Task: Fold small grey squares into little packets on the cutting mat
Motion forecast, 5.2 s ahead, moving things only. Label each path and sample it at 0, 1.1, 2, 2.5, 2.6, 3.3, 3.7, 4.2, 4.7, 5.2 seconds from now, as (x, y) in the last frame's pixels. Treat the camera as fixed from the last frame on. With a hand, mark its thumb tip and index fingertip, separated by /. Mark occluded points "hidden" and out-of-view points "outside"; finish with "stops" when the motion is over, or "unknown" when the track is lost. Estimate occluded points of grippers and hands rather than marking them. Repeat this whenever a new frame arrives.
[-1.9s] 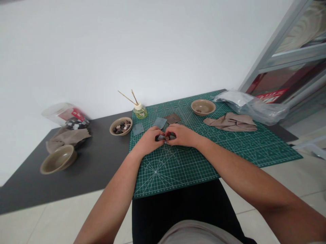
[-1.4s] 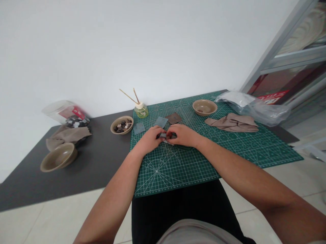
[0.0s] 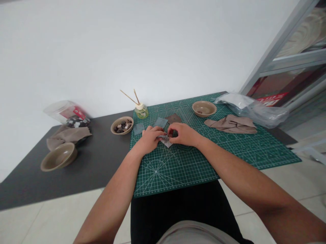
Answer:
small dark button: (168, 134) (166, 137) (165, 137) (165, 137) (166, 135) (165, 134) (166, 135) (163, 132) (155, 128) (154, 128)
left hand: (160, 138)/(166, 136) (167, 146)/(167, 136) (168, 148)/(166, 137) (168, 147)/(165, 136) (168, 147)/(166, 135) (167, 147)/(165, 126) (168, 148)/(165, 127) (162, 136)/(165, 132) (157, 130)/(156, 129) (155, 129)/(155, 129)
right hand: (170, 139)/(169, 137) (167, 140)/(165, 138) (166, 142)/(165, 140) (165, 141)/(164, 138) (166, 139)/(166, 136) (165, 137)/(164, 135) (166, 139)/(166, 137) (165, 136)/(166, 128) (165, 145)/(165, 136) (171, 143)/(168, 131)

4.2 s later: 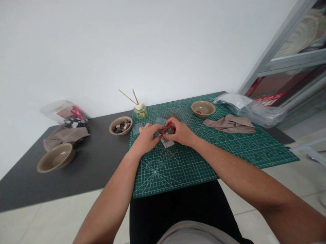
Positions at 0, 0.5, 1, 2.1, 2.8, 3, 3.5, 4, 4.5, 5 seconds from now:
grey sandpaper square: (167, 142) (166, 138) (168, 136) (169, 135) (182, 115) hidden hidden hidden hidden (184, 117)
brown sandpaper square with grey back: (172, 117) (172, 117) (172, 117) (172, 117) (172, 117) (172, 117) (171, 120) (171, 120) (176, 112) (163, 127)
small dark button: (162, 132) (154, 128) (153, 128) (153, 129) (154, 130) (153, 130) (153, 130) (153, 130) (154, 131) (156, 129)
left hand: (161, 136)/(164, 132) (156, 130)/(155, 129) (154, 129)/(154, 129) (155, 130)/(154, 130) (156, 131)/(155, 131) (156, 131)/(155, 131) (156, 132)/(156, 131) (156, 132)/(156, 132) (157, 133)/(156, 132) (161, 131)/(160, 130)
right hand: (164, 136)/(165, 128) (164, 145)/(164, 136) (170, 143)/(168, 131) (172, 141)/(172, 140) (187, 120)/(179, 112) (183, 120)/(180, 117) (178, 120)/(178, 117) (178, 117)/(178, 117) (181, 111)/(181, 110) (168, 135)/(163, 126)

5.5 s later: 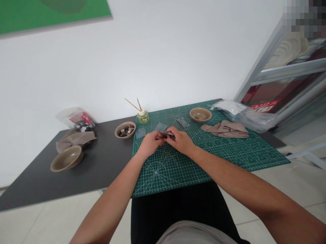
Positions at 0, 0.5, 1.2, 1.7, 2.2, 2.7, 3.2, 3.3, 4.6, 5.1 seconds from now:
brown sandpaper square with grey back: (168, 135) (165, 138) (161, 137) (160, 124) (158, 128) (157, 132) (157, 131) (157, 130) (161, 127) (159, 123)
left hand: (165, 139)/(164, 139) (164, 140)/(161, 140) (161, 140)/(159, 141) (154, 139)/(156, 139) (151, 138)/(153, 138) (149, 138)/(150, 139) (149, 139)/(150, 139) (149, 139)/(150, 139) (157, 140)/(158, 141) (157, 139)/(157, 140)
right hand: (167, 138)/(165, 133) (166, 140)/(160, 135) (165, 142)/(158, 135) (161, 127)/(159, 125) (159, 129)/(160, 130) (158, 135)/(160, 136) (158, 131)/(160, 132) (158, 130)/(160, 132) (162, 124)/(159, 125) (160, 124)/(158, 125)

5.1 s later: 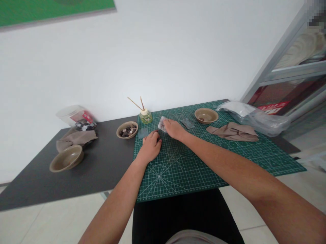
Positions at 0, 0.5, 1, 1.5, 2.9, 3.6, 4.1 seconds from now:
brown sandpaper square with grey back: (162, 124) (158, 139) (161, 144) (162, 145) (160, 141) (171, 141) (168, 142)
left hand: (160, 140)/(161, 141) (151, 135)/(152, 136) (156, 138)/(157, 139) (157, 139)/(158, 140) (155, 134)/(154, 137) (169, 147)/(168, 146) (167, 145)/(166, 143)
right hand: (164, 125)/(162, 126) (159, 133)/(157, 133) (159, 133)/(165, 122) (163, 133)/(165, 127) (156, 134)/(156, 133) (170, 142)/(165, 138) (170, 144)/(162, 140)

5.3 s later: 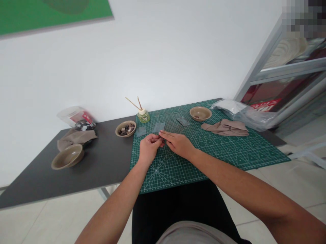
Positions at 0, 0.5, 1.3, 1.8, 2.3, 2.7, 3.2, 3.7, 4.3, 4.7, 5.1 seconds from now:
left hand: (163, 139)/(161, 139) (163, 138)/(161, 139) (163, 138)/(160, 139) (163, 138)/(159, 138) (163, 138)/(159, 138) (162, 137)/(159, 137) (164, 137)/(160, 136) (162, 137)/(158, 137) (161, 136)/(155, 135) (163, 136)/(160, 135) (163, 139)/(162, 140)
right hand: (167, 141)/(157, 134) (167, 141)/(158, 132) (166, 140)/(158, 133) (167, 140)/(159, 132) (167, 139)/(160, 131) (168, 138)/(161, 131) (167, 139)/(159, 131) (165, 141)/(159, 132) (167, 140)/(161, 132) (168, 137)/(162, 129) (164, 141)/(157, 135)

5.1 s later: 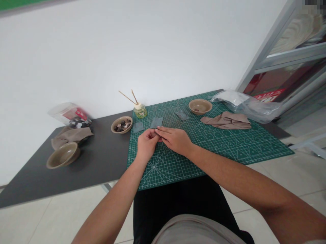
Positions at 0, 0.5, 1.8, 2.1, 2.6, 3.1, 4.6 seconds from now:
brown sandpaper square with grey back: (158, 131) (158, 132) (159, 132) (157, 133) (158, 132) (162, 129) (166, 132)
right hand: (161, 137)/(154, 131) (162, 137)/(154, 130) (164, 136)/(156, 128) (162, 138)/(154, 131) (163, 136)/(156, 128) (167, 132)/(159, 124) (163, 133)/(161, 131)

